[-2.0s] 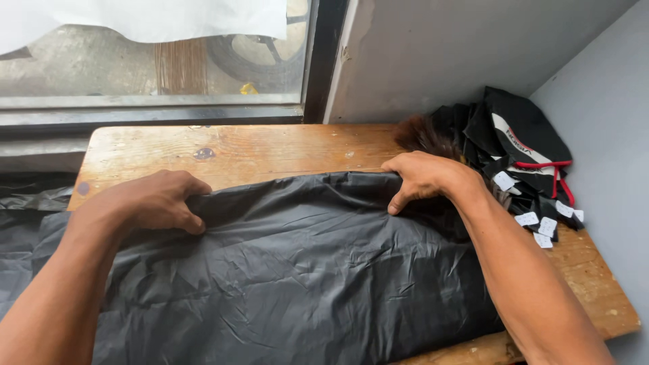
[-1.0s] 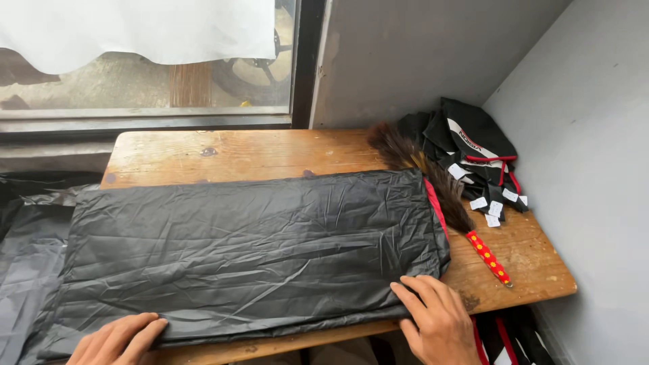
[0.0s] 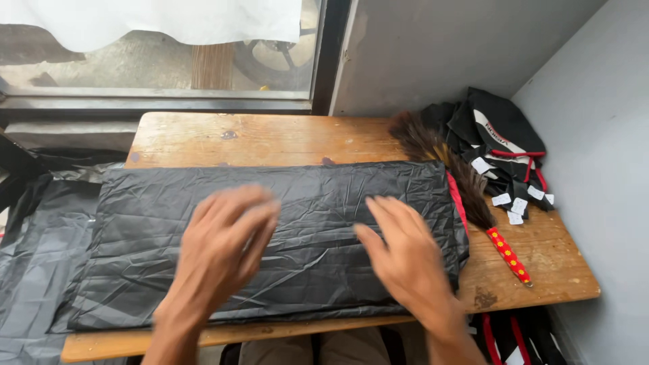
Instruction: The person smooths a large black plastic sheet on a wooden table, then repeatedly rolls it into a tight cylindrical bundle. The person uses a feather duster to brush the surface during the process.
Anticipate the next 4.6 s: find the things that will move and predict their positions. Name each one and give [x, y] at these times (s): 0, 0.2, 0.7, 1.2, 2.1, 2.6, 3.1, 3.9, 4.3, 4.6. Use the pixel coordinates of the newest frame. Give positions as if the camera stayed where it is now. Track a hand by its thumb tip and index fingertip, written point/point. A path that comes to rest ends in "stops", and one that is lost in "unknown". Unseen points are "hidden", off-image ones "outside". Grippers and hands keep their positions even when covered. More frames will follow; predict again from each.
left hand: [273, 223]/[277, 209] [292, 178]/[281, 150] [297, 196]/[285, 167] [299, 192]/[285, 169] [298, 201]/[286, 169] [300, 194]/[284, 170] [302, 194]/[286, 170] [249, 187]/[238, 167] [183, 184]/[157, 168] [187, 183]/[153, 167]
right hand: [360, 231]/[369, 200] [283, 170]/[288, 142] [287, 191]/[312, 166] [372, 179]/[399, 163] [268, 201]/[296, 172] [374, 191]/[403, 173] [406, 195]/[432, 176] [305, 189]/[328, 165] stops

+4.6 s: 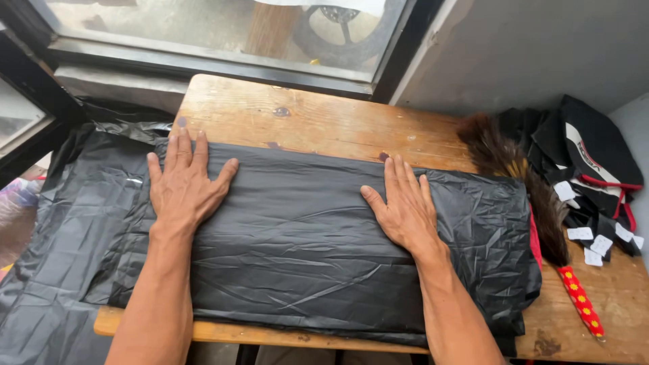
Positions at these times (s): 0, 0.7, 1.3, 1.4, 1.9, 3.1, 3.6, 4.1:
left hand: [237, 159]/[202, 135] [250, 172]/[200, 130] [251, 168]/[205, 134] [252, 168]/[204, 136] [260, 171]/[214, 117] [372, 208]/[368, 170] [392, 204]/[369, 168] [394, 203]/[370, 167]
right hand: [363, 187]/[388, 161] [231, 199]/[266, 155] [402, 188]/[435, 165] [445, 192]/[479, 174] [446, 195]/[481, 175] [339, 188]/[369, 167] [456, 199]/[490, 187] [458, 200]/[496, 189]

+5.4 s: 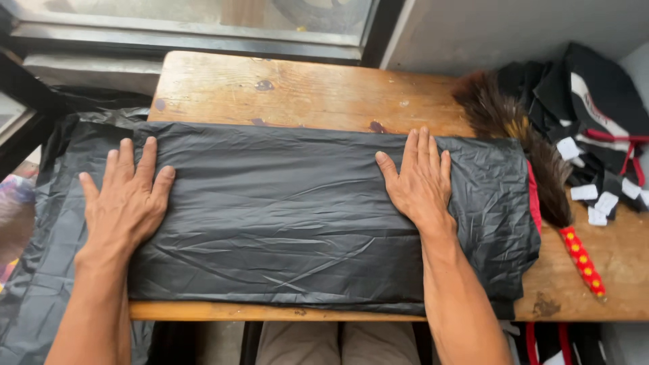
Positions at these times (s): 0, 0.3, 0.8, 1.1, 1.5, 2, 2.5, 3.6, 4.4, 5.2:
left hand: [170, 169]/[151, 141] [259, 168]/[243, 121] [308, 207]/[294, 163] [244, 207]/[225, 164] [197, 209]/[164, 173] [336, 180]/[311, 143] [330, 185]/[310, 149] stops
right hand: [382, 158]/[416, 132] [382, 159]/[416, 134] [383, 151]/[415, 134] [383, 152]/[416, 135] [381, 152]/[415, 135] [383, 154]/[416, 134] [306, 245]/[340, 186] [326, 195]/[345, 148] [444, 162]/[477, 142] [353, 171]/[370, 132]

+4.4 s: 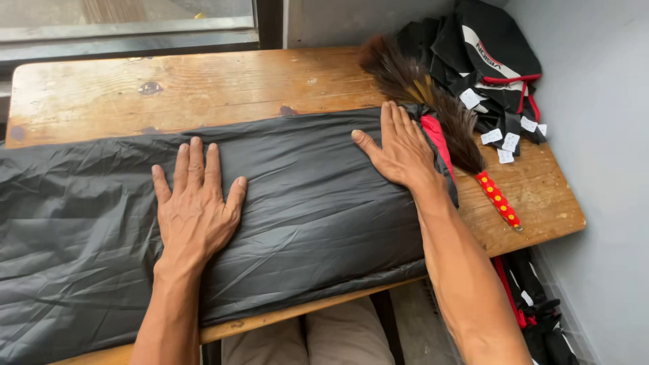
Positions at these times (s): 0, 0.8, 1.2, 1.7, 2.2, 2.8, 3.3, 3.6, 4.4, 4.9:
feather duster with red handle: [449, 127] [449, 127] [449, 127] [449, 127] [453, 133] [256, 235] [444, 160] [359, 193] [337, 185] [424, 155]
left hand: [243, 178]/[213, 148] [245, 181]/[213, 148] [165, 167]/[124, 145] [141, 180]/[79, 133] [290, 268]/[251, 211] [293, 277]/[253, 219] [309, 284]/[253, 211] [308, 294]/[301, 230] [316, 295]/[307, 248] [308, 291]/[310, 256]
right hand: [355, 134]/[387, 107] [259, 164]/[269, 118] [227, 188]/[246, 136] [286, 161]/[275, 117] [470, 192]/[475, 156] [313, 302]/[295, 262] [475, 214]/[464, 177] [410, 270]/[395, 229] [387, 272]/[373, 227] [456, 212]/[446, 174]

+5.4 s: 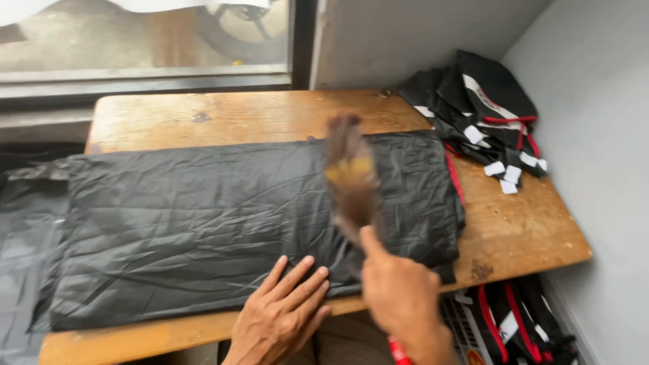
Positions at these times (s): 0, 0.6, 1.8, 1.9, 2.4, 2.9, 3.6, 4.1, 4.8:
feather duster with red handle: [357, 205] [280, 207] [290, 211] [255, 221] [94, 256] [479, 165] [457, 185] stops
left hand: [332, 308]/[330, 284] [314, 266]/[295, 231] [284, 261]/[294, 233] [250, 256]/[247, 271] [135, 327]/[165, 333] [331, 213]/[330, 192] [263, 200]/[239, 171] [152, 161]/[117, 160] [83, 163]/[76, 169]
right hand: [370, 265]/[365, 230] [314, 267]/[299, 237] [344, 222]/[355, 192] [345, 222]/[357, 193] [344, 220]/[358, 194] [464, 192]/[463, 188] [313, 139]/[313, 101] [270, 174]/[284, 148] [271, 174]/[281, 146]

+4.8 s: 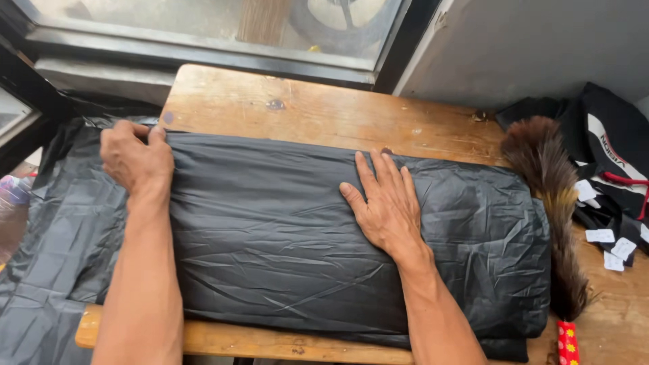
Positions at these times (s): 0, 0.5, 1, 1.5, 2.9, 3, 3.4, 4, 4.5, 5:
left hand: [157, 129]/[149, 134] [207, 119]/[185, 96] [282, 164]/[260, 137] [200, 162]/[181, 128] [320, 178]/[291, 146] [318, 178]/[290, 146] [314, 179]/[289, 147] [310, 178]/[286, 146] [310, 177]/[285, 144] [254, 152]/[217, 130]
right hand: [345, 187]/[359, 156] [343, 186]/[360, 156] [345, 186]/[361, 157] [346, 185]/[364, 156] [468, 197]/[494, 179] [470, 197]/[497, 178] [457, 202]/[489, 174] [378, 197]/[406, 167] [475, 191]/[504, 173] [474, 193]/[502, 177]

